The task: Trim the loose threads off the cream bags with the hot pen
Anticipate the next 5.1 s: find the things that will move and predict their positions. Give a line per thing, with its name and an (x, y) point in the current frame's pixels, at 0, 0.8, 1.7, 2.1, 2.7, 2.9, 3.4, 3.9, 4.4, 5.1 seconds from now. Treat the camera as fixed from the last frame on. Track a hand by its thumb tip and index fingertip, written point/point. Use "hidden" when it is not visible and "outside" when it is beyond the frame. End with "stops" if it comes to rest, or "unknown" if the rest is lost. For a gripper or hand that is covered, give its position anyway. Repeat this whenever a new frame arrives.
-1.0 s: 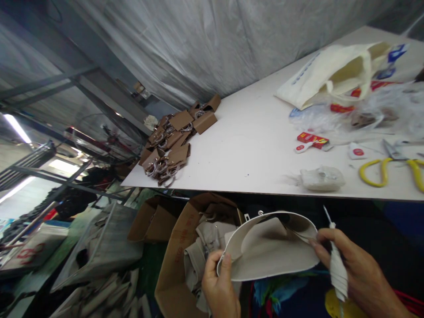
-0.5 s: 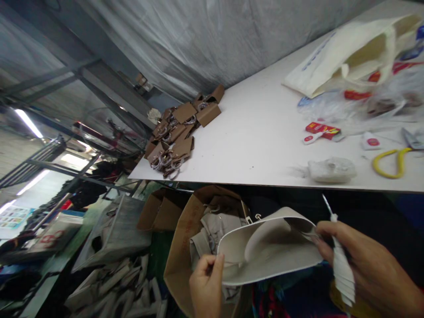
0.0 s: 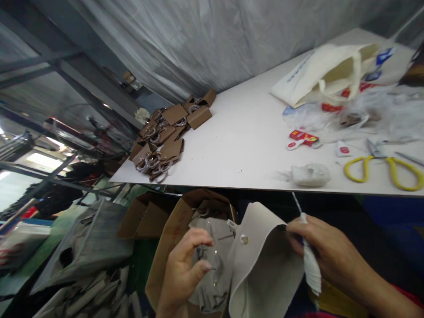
white cloth-wrapped hot pen: (311, 261) (298, 225) (371, 196) (348, 185) (331, 184) (335, 182) (353, 180) (353, 181) (335, 177) (327, 179)
cream leather bag: (264, 265) (259, 243) (268, 223) (310, 217) (306, 212) (306, 214) (315, 223) (319, 227) (321, 227) (325, 233)
left hand: (211, 269)/(215, 247) (277, 217)/(278, 212) (269, 190)/(265, 195) (301, 196)/(299, 200) (300, 196)/(296, 198) (298, 198)/(297, 199) (306, 203)/(307, 204) (312, 206)/(313, 208) (316, 209)/(315, 211) (320, 212)/(315, 214)
right hand: (295, 239)/(288, 241) (281, 210)/(285, 209) (331, 180)/(328, 181) (318, 174)/(314, 176) (305, 172)/(305, 174) (309, 172)/(309, 173) (323, 180)/(321, 194) (325, 180)/(325, 197) (312, 181)/(317, 193) (309, 181)/(315, 196)

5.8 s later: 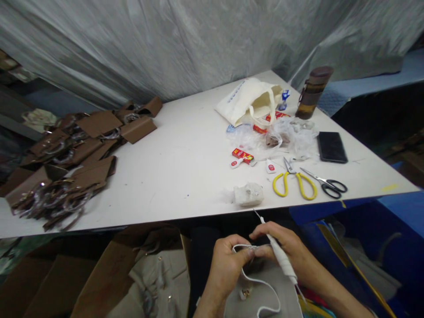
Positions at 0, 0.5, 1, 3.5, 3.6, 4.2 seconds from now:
white cloth-wrapped hot pen: (281, 257) (276, 264) (280, 274) (198, 226) stops
cream leather bag: (260, 286) (263, 296) outside hidden hidden hidden
left hand: (255, 251)/(253, 253) (256, 264)/(251, 253) (259, 275)/(256, 260) (177, 313)/(172, 310) (188, 312)/(183, 305) outside
right hand: (255, 249)/(253, 240) (252, 261)/(255, 253) (256, 264)/(259, 269) (189, 227)/(191, 217) stops

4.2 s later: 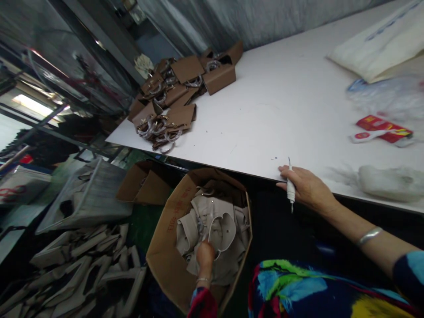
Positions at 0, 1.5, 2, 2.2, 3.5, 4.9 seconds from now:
white cloth-wrapped hot pen: (291, 187) outside outside outside outside outside
cream leather bag: (220, 226) outside outside (421, 308) (386, 238) (387, 242)
left hand: (213, 244)/(209, 243) outside outside outside (389, 218)/(369, 223) (388, 219)/(371, 224)
right hand: (279, 185)/(279, 176) outside outside outside outside outside/(422, 188)

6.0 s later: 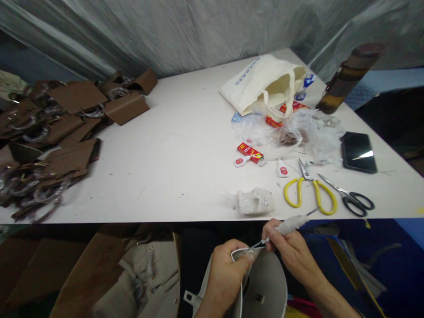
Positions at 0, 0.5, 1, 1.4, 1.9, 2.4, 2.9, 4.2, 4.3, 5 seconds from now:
white cloth-wrapped hot pen: (290, 226) (280, 225) (310, 236) (289, 232) (251, 234) (287, 253) (278, 226) (281, 226) (303, 243) outside
cream leather bag: (255, 284) (260, 277) (255, 266) (250, 264) (244, 266) (243, 273) (247, 278) (254, 290) (252, 302) outside
left hand: (252, 256)/(251, 259) (255, 261)/(254, 265) (249, 248)/(243, 255) (244, 243)/(238, 251) (238, 243)/(237, 247) (235, 245)/(234, 248) (236, 249)/(235, 246) (247, 258)/(245, 260) unknown
right hand: (266, 226)/(265, 242) (260, 229)/(266, 248) (276, 221)/(270, 233) (261, 215)/(258, 219) (239, 216)/(247, 224) (252, 225)/(251, 229) (255, 226)/(255, 245) (257, 226)/(256, 242) (267, 233)/(261, 237) (286, 276)/(276, 273)

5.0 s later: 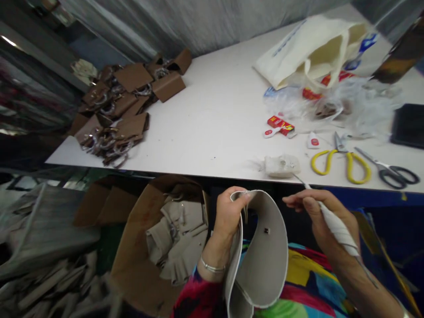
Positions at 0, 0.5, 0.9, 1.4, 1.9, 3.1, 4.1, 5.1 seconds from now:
white cloth-wrapped hot pen: (337, 228) (321, 300) (299, 317) (300, 271) (291, 261) (288, 252) (281, 224) (304, 187)
cream leather bag: (257, 252) (226, 245) (222, 240) (238, 245) (232, 248) (221, 263) (235, 240) (262, 213)
left hand: (251, 195)/(248, 195) (191, 195)/(186, 193) (174, 202)/(168, 200) (194, 242)/(189, 238) (188, 246)/(185, 246) (172, 256)/(159, 245) (250, 210)/(251, 213) (260, 195)/(260, 198)
right hand: (301, 197)/(293, 199) (277, 273)/(273, 263) (262, 301)/(262, 279) (286, 250)/(279, 249) (277, 250)/(275, 240) (263, 237)/(262, 231) (257, 206)/(264, 204) (284, 176)/(281, 174)

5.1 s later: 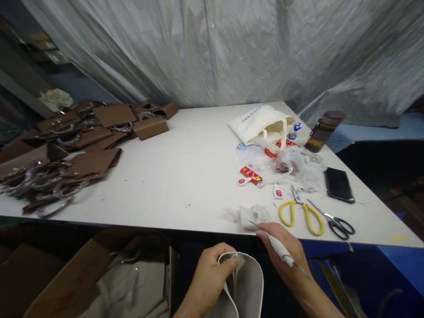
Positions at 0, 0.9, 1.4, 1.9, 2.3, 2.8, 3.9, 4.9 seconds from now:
white cloth-wrapped hot pen: (279, 248) (270, 242) (287, 233) (287, 235) (304, 256) (283, 248) (279, 237) (284, 261)
cream leather bag: (242, 287) (237, 292) (253, 301) (263, 307) (260, 301) (242, 297) (235, 304) (245, 314)
left hand: (238, 260)/(239, 264) (238, 257)/(236, 259) (253, 268)/(251, 268) (260, 273)/(260, 276) (256, 269)/(255, 272) (240, 258)/(237, 261) (235, 261)/(231, 260) (243, 267)/(238, 266)
right hand: (260, 235)/(257, 231) (253, 230)/(253, 231) (269, 232)/(265, 249) (270, 237)/(272, 258) (280, 248)/(273, 264) (261, 232)/(259, 233) (260, 236)/(254, 248) (256, 259)/(253, 270)

